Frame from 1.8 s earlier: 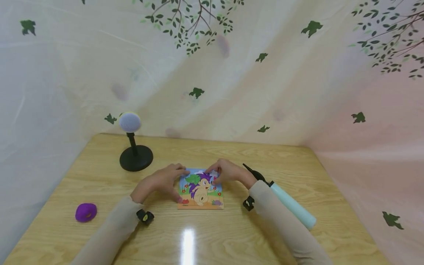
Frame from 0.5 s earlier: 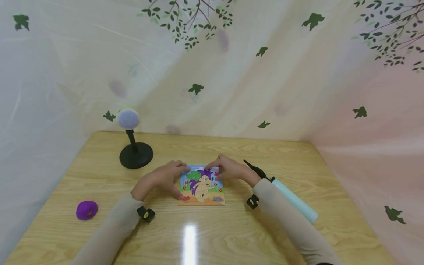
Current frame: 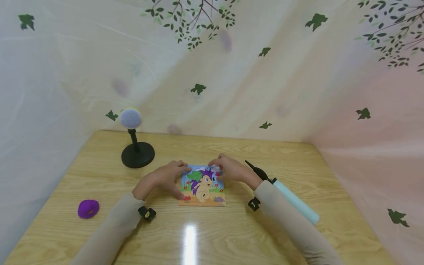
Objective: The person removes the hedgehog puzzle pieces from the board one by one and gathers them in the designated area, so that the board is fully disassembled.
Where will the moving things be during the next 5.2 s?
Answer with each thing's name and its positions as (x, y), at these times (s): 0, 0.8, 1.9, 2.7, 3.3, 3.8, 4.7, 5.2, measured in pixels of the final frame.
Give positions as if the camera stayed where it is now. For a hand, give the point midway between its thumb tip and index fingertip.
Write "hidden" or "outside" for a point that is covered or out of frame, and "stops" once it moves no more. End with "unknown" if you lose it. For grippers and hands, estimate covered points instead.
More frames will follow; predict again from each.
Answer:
puzzle piece with white cloud, red butterfly and purple spikes: (215, 170) (220, 153) (219, 142) stops
right hand: (213, 173) (221, 153) (221, 141) (222, 143) (222, 143) (218, 141) (206, 173) (205, 175)

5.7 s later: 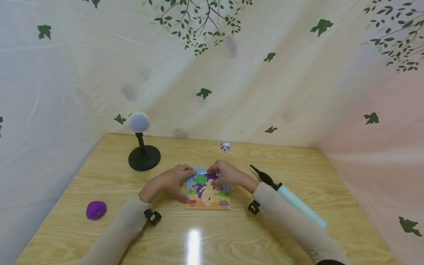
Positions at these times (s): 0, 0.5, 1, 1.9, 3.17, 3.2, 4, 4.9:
puzzle piece with purple spikes and green leaves: (208, 176) (207, 175) (207, 175) (207, 175) (208, 153) (208, 152) (209, 146) (209, 147)
right hand: (210, 178) (209, 178) (209, 177) (209, 177) (210, 155) (210, 154) (211, 147) (212, 146)

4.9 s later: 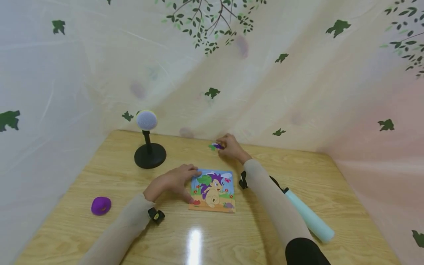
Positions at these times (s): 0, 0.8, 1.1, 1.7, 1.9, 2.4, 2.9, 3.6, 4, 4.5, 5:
right hand: (218, 146) (216, 148) (213, 158) (206, 177) stops

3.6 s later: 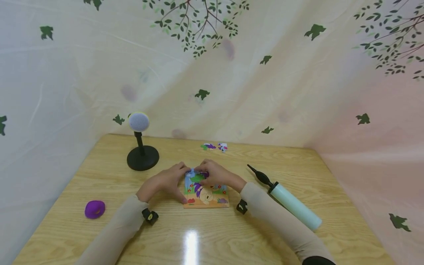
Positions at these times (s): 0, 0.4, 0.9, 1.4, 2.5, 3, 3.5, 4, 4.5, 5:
puzzle piece with blue sky and green leaves: (194, 176) (195, 176) (195, 176) (195, 175) (194, 145) stops
right hand: (197, 176) (198, 176) (197, 176) (197, 175) (197, 145) (194, 145) (195, 147) (196, 148) (200, 146) (205, 153)

